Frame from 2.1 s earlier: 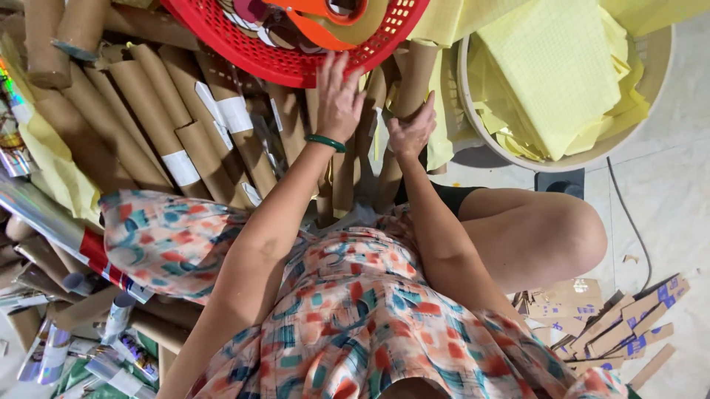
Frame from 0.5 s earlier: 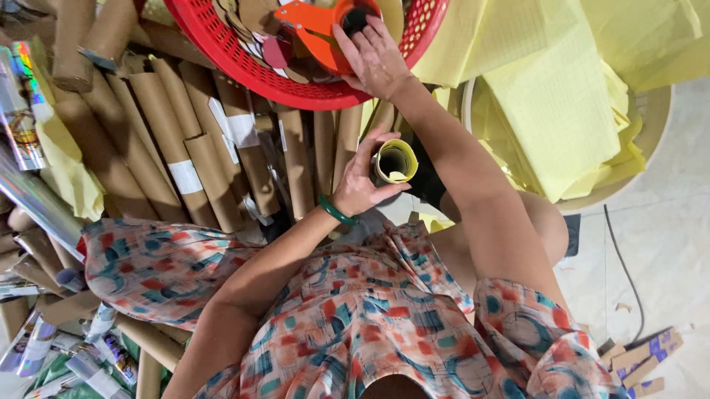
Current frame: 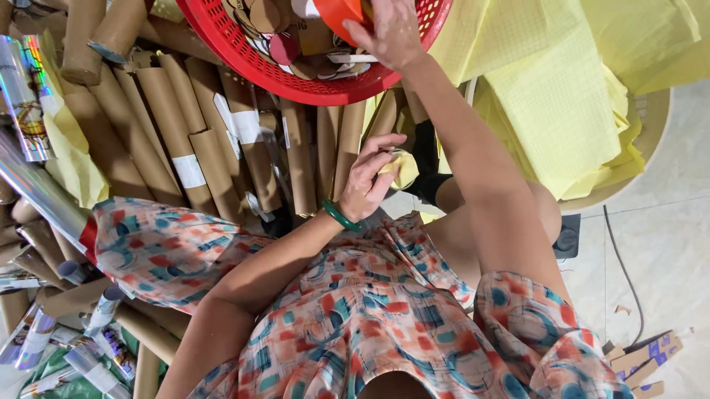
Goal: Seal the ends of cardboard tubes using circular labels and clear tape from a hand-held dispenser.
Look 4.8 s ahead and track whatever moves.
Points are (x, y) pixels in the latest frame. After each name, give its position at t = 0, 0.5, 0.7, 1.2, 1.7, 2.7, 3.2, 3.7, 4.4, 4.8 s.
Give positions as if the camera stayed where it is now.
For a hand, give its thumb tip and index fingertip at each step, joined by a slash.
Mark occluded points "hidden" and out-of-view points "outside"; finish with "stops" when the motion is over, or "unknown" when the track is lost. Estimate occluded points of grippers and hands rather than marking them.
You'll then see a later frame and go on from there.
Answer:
orange tape dispenser: (366, 27) (410, 30) (447, 48) (517, 70) (512, 76) (507, 82) (502, 79) (478, 86) (476, 90) (526, 86)
cardboard tube with yellow stuffing: (395, 171) (409, 159) (414, 163) (419, 164) (405, 151) stops
white disc with blue stripe: hidden hidden hidden hidden hidden hidden hidden (372, 1) (378, 20) (406, 124)
left hand: (393, 170)/(401, 159) (408, 160)/(404, 132) (408, 166)/(425, 149) (438, 166)/(431, 157) (409, 147)/(422, 138) (419, 191)/(423, 128) (370, 82)/(376, 73) (362, 19)/outside (380, 30)/(366, 1) (394, 114)/(397, 109)

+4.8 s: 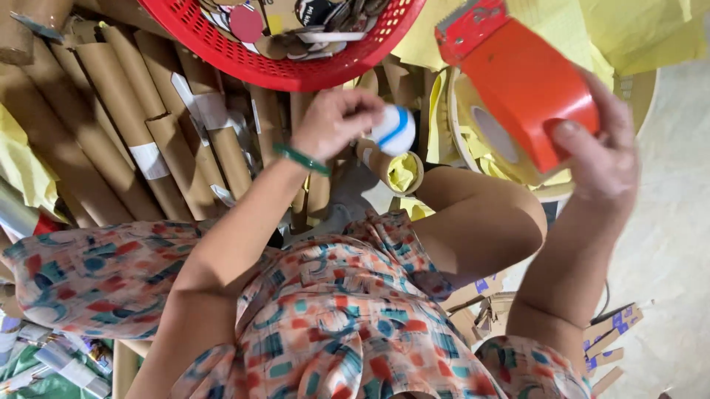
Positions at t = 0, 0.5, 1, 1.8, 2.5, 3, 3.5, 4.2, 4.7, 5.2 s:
orange tape dispenser: (519, 94) (557, 179) (503, 231) (471, 177) (539, 201) (561, 195) (583, 189) (499, 173) (493, 169) (497, 163)
cardboard tube with yellow stuffing: (392, 166) (392, 166) (378, 161) (360, 155) (382, 158) (373, 152) (373, 152) (373, 152) (385, 149) (377, 148)
white disc with blue stripe: (393, 130) (400, 173) (392, 165) (382, 154) (409, 139) (434, 125) (403, 138) (410, 143) (410, 145) (402, 143)
left hand: (379, 117)/(383, 111) (386, 160)/(388, 151) (402, 177)/(413, 165) (346, 152)/(331, 115) (400, 182)/(384, 130) (409, 158)/(413, 74) (394, 125)/(389, 120) (396, 131)/(394, 125) (411, 182)/(401, 112) (391, 146)/(373, 143)
right hand: (566, 132)/(584, 77) (598, 235)/(595, 164) (569, 288)/(541, 196) (495, 203)/(476, 172) (586, 240)/(544, 179) unknown

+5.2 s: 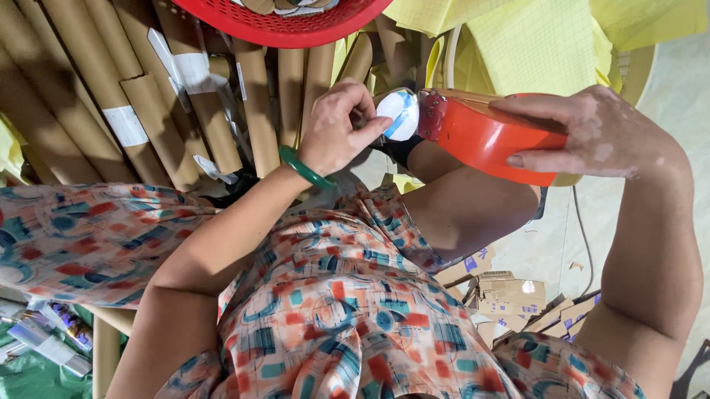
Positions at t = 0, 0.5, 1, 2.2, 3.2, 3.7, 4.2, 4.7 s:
orange tape dispenser: (497, 137) (499, 141) (497, 141) (505, 114) (522, 182) (507, 154) (474, 153) (467, 144)
cardboard tube with yellow stuffing: (375, 115) (375, 115) (375, 115) (386, 117) (377, 131) (373, 137) (374, 142) (352, 121)
white disc with blue stripe: (398, 115) (399, 110) (398, 107) (403, 111) (402, 132) (401, 141) (383, 138) (369, 139)
left hand: (387, 116)/(368, 113) (381, 105)/(368, 105) (386, 105)/(375, 80) (404, 134)/(399, 78) (402, 132)/(407, 133) (348, 130)/(351, 127) (416, 163)/(395, 102) (370, 122)/(378, 105)
right hand: (519, 163)/(502, 109) (522, 162)/(503, 114) (510, 166)/(499, 115) (500, 167)/(502, 94) (584, 224)/(546, 143) (521, 191)/(505, 127) (487, 178)/(471, 123) (464, 189)/(456, 121)

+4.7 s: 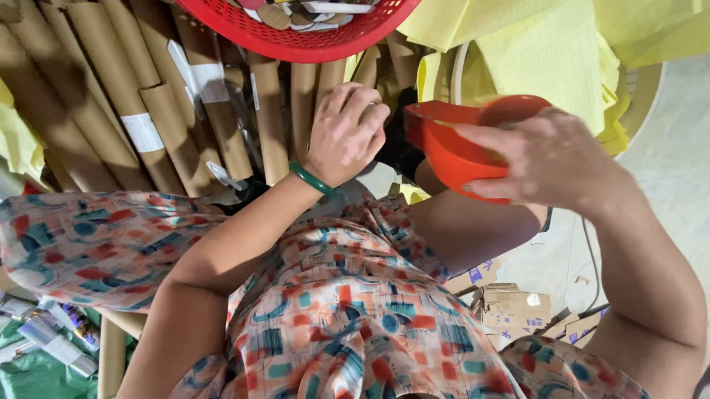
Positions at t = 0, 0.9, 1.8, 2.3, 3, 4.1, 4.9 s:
orange tape dispenser: (472, 146) (470, 77) (515, 59) (493, 59) (478, 53) (497, 53) (532, 132)
cardboard tube with yellow stuffing: (357, 124) (353, 148) (360, 113) (358, 89) (405, 125) (420, 120) (420, 120)
white disc with blue stripe: (374, 142) (359, 144) hidden hidden hidden hidden hidden
left hand: (375, 125)/(383, 108) (369, 126)/(367, 150) (341, 157)/(371, 113) (372, 137)/(368, 94) (391, 151)/(394, 105) unknown
right hand: (469, 191)/(461, 124) (476, 100)/(491, 56) (523, 68)/(539, 36) (512, 67)/(520, 29) (490, 79)/(505, 30) (508, 88)/(526, 35) (568, 179)/(569, 113)

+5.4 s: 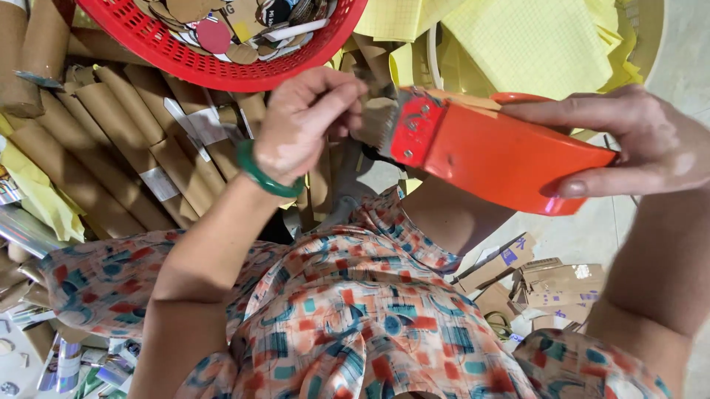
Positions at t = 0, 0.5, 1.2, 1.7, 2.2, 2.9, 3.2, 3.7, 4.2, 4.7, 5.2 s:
orange tape dispenser: (497, 150) (491, 134) (488, 114) (491, 133) (592, 139) (452, 142) (444, 102) (378, 151) (278, 110) (266, 137) (303, 147)
cardboard tube with yellow stuffing: (368, 124) (368, 124) (373, 132) (377, 125) (381, 117) (358, 128) (353, 119) (238, 155) hidden hidden hidden
brown cardboard disc: (377, 120) (377, 120) (380, 127) (388, 120) (396, 113) (361, 126) (357, 115) (215, 128) hidden hidden hidden
cardboard tube with white label: (253, 115) (253, 115) (253, 115) (253, 115) (253, 115) (253, 115) (253, 115) (253, 115) (253, 115) (253, 115) (171, 159)
left hand: (344, 92)/(353, 87) (347, 125)/(349, 116) (387, 157)/(401, 105) (372, 101)/(389, 66) (325, 75)/(337, 87) (391, 127)/(366, 92) (381, 120)/(344, 88) (241, 167)/(181, 110) (76, 117)/(9, 117) (256, 166)/(211, 153) (281, 175)/(241, 157)
right hand: (567, 185)/(522, 108) (508, 157)/(492, 103) (501, 163)/(491, 97) (558, 165)/(516, 90) (608, 157)/(561, 90) (463, 158)/(447, 108) (442, 165)/(427, 99) (414, 177)/(388, 111) (304, 133)/(293, 77) (280, 152)/(279, 112) (312, 154)/(312, 125)

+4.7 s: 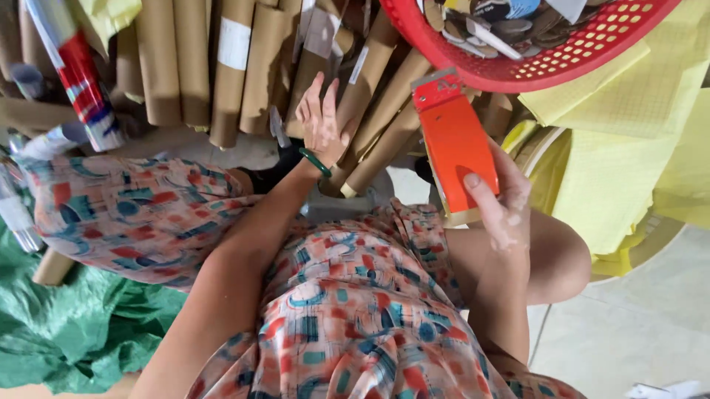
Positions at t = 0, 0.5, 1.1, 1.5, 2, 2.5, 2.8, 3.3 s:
orange tape dispenser: (455, 146) (442, 163) (452, 155) (461, 160) (462, 166) (460, 175) (483, 178) (482, 181)
cardboard tube with white label: (364, 75) (355, 73) (311, 107) (392, 63) (466, 129) stops
left hand: (351, 122)/(336, 81) (344, 138)/(329, 93) (333, 118)/(325, 113) (456, 105)/(459, 69) outside/(501, 16) unknown
right hand: (469, 175)/(480, 136) (453, 180)/(462, 152) (464, 175)/(476, 145) (469, 179)/(482, 151) (471, 187)/(483, 158) (468, 202)/(481, 170) (492, 209)/(502, 174) (491, 213)/(503, 175)

